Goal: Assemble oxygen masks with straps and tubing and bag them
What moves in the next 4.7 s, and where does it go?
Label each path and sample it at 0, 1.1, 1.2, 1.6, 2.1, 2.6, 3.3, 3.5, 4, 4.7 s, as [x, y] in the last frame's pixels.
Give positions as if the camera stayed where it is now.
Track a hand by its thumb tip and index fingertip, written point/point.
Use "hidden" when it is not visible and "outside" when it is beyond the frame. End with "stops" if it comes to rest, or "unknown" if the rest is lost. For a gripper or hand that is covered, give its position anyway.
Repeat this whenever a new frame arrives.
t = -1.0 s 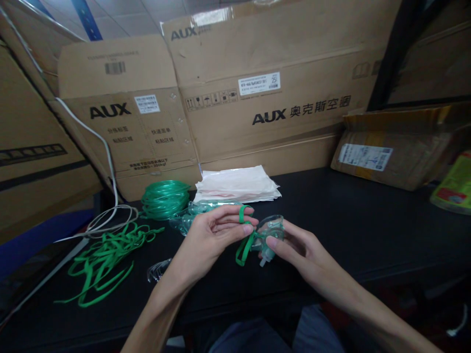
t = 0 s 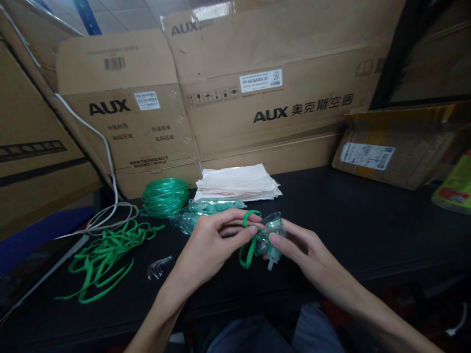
clear green oxygen mask: [272, 236] [267, 240] [267, 239] [265, 234] [264, 231] [265, 238] [272, 245] [272, 247] [269, 244] [267, 241]
green elastic strap: [249, 243] [251, 246] [251, 251] [253, 253] [249, 252] [245, 278] [255, 275] [255, 275] [255, 274] [247, 277]
left hand: [261, 230]/[261, 222] [263, 237]/[262, 224] [262, 236]/[262, 225] [268, 241]/[266, 229] [263, 230]/[261, 238] [250, 215]/[243, 226] [272, 251]/[276, 233] [271, 250]/[276, 235] [261, 241]/[267, 232] [255, 236]/[262, 229]
right hand: [267, 235]/[259, 240] [268, 233]/[275, 222] [267, 235]/[269, 227] [265, 239]/[265, 235] [268, 238]/[266, 241] [269, 235]/[270, 239] [269, 237]/[269, 238] [267, 239]/[267, 240] [272, 234]/[271, 240] [283, 228]/[286, 234]

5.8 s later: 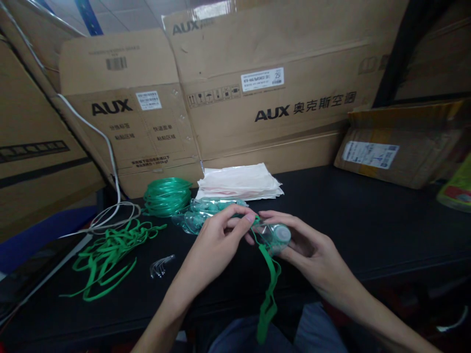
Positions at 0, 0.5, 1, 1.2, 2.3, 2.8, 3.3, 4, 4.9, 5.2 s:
clear green oxygen mask: [270, 234] [272, 227] [271, 221] [269, 226] [275, 232] [274, 235] [274, 236] [273, 239] [285, 186] [286, 189]
green elastic strap: [270, 289] [256, 269] [263, 248] [261, 251] [255, 246] [255, 257] [253, 269] [244, 283] [274, 225] [267, 221]
left hand: [255, 217]/[257, 222] [273, 236]/[270, 215] [265, 227]/[264, 227] [271, 230]/[266, 240] [262, 247]/[275, 248] [267, 226]/[276, 245] [274, 245]/[284, 237] [272, 247]/[281, 235] [180, 179]/[181, 181] [178, 189]/[174, 186]
right hand: [269, 247]/[264, 225] [267, 241]/[264, 219] [275, 229]/[267, 214] [275, 235]/[268, 219] [265, 245]/[261, 217] [269, 248]/[265, 220] [270, 247]/[262, 222] [256, 256]/[255, 217] [271, 190]/[267, 181] [269, 195]/[267, 187]

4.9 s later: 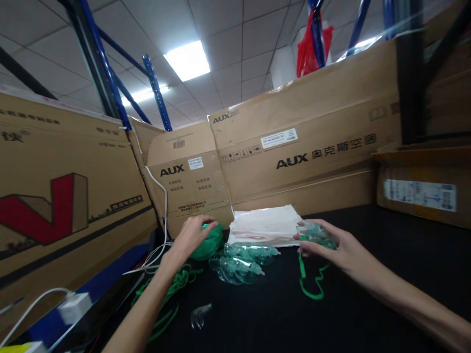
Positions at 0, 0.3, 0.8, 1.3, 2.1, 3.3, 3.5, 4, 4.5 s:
clear green oxygen mask: [315, 235] [317, 239] [318, 241] [323, 235] [414, 253] [382, 290] [377, 297] [369, 306] [346, 289]
green elastic strap: [311, 279] [303, 274] [305, 278] [309, 275] [392, 288] outside outside outside outside
coil of green tubing: [206, 233] [207, 234] [205, 217] [225, 232] [301, 289] [297, 312] [314, 329] [321, 335] [320, 342]
left hand: [218, 224]/[218, 225] [214, 231]/[210, 228] [206, 214]/[203, 214] unknown
right hand: [301, 240]/[296, 229] [300, 245]/[298, 235] [301, 247]/[298, 239] [306, 238]/[301, 232] [393, 247]/[384, 243] unknown

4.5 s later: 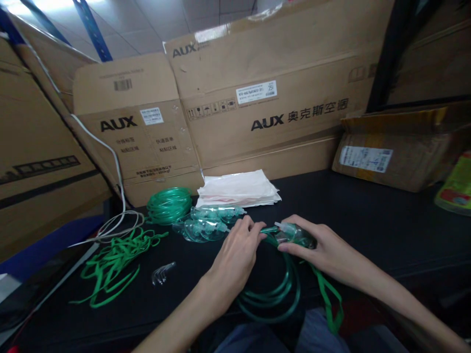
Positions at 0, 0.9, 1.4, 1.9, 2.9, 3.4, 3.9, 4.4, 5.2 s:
clear green oxygen mask: [296, 236] [288, 220] [287, 224] [283, 226] [275, 228] [275, 230] [285, 229] [285, 216] [273, 191]
green elastic strap: [330, 297] [314, 273] [323, 275] [323, 277] [322, 282] [327, 281] [328, 274] [328, 253] [313, 241]
coil of green tubing: [269, 277] [265, 269] [268, 271] [268, 271] [270, 271] [263, 279] [262, 287] [279, 276] [278, 246]
left hand: [261, 237]/[268, 228] [256, 236]/[256, 233] [257, 234]/[259, 231] [258, 229]/[261, 224] [254, 230]/[260, 235] [257, 231]/[262, 237] [265, 249]/[275, 221] [264, 241]/[258, 237] [260, 216]/[264, 198]
right hand: [277, 246]/[281, 239] [277, 226]/[277, 228] [275, 232]/[274, 232] unknown

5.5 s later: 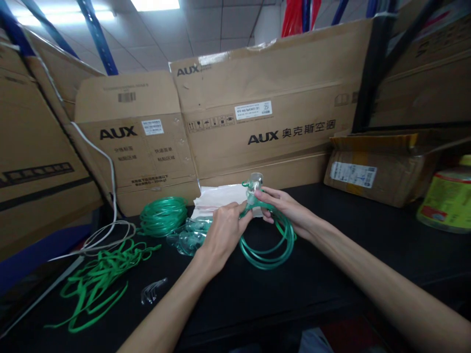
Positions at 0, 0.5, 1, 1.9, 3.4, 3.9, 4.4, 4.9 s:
clear green oxygen mask: [255, 188] [246, 193] [256, 198] [280, 179] [312, 226] [309, 228] [278, 235] [273, 242]
green elastic strap: [286, 227] [268, 226] [266, 231] [277, 204] [319, 274] [317, 277] [292, 288] [291, 286]
coil of green tubing: [267, 238] [264, 236] [265, 245] [278, 227] [324, 299] [322, 303] [300, 314] [297, 316]
white plastic packaging bag: hidden hidden [231, 200] [232, 197] [253, 214] [250, 214] [260, 212] [251, 206]
left hand: [251, 211]/[252, 211] [246, 213]/[246, 217] [250, 220]/[256, 218] [235, 199]/[238, 199] [257, 249]/[260, 235] [251, 237]/[257, 234] [258, 225]/[264, 220] [267, 233]/[275, 222]
right hand: [253, 192]/[250, 194] [249, 210]/[247, 209] [247, 214]/[246, 211] [269, 191]/[265, 190] [300, 241]/[289, 236] [297, 245]/[284, 239] [267, 257]/[263, 251] [258, 260]/[256, 250]

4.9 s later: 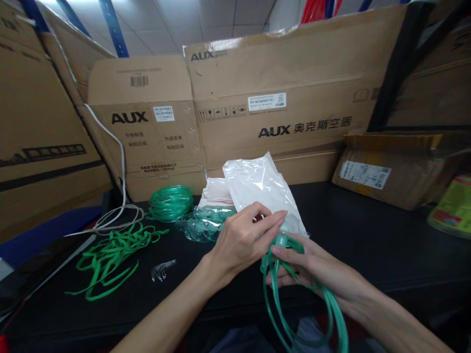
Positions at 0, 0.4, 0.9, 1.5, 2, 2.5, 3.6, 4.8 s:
clear green oxygen mask: [281, 233] [290, 220] [281, 219] [284, 216] [279, 218] [284, 223] [277, 217] [278, 210]
green elastic strap: [298, 275] [301, 261] [284, 251] [288, 254] [294, 254] [299, 252] [268, 214] [272, 206]
coil of green tubing: [303, 302] [301, 288] [289, 280] [291, 271] [295, 282] [287, 287] [296, 278] [298, 248]
white plastic packaging bag: [263, 196] [272, 199] [268, 202] [269, 199] [271, 208] [278, 212] [283, 217] [289, 220]
left hand: [277, 224]/[285, 214] [281, 241]/[289, 231] [284, 243]/[289, 235] [288, 252]/[293, 244] [286, 242]/[288, 235] [291, 248]/[294, 242] [293, 251]/[296, 246] [300, 256]/[302, 250]
right hand: [267, 248]/[264, 241] [280, 236]/[279, 235] [292, 238]/[286, 234] [297, 235]/[291, 229] [321, 244]/[291, 243] [305, 264]/[296, 248] [309, 275]/[288, 260] [306, 262]/[300, 254]

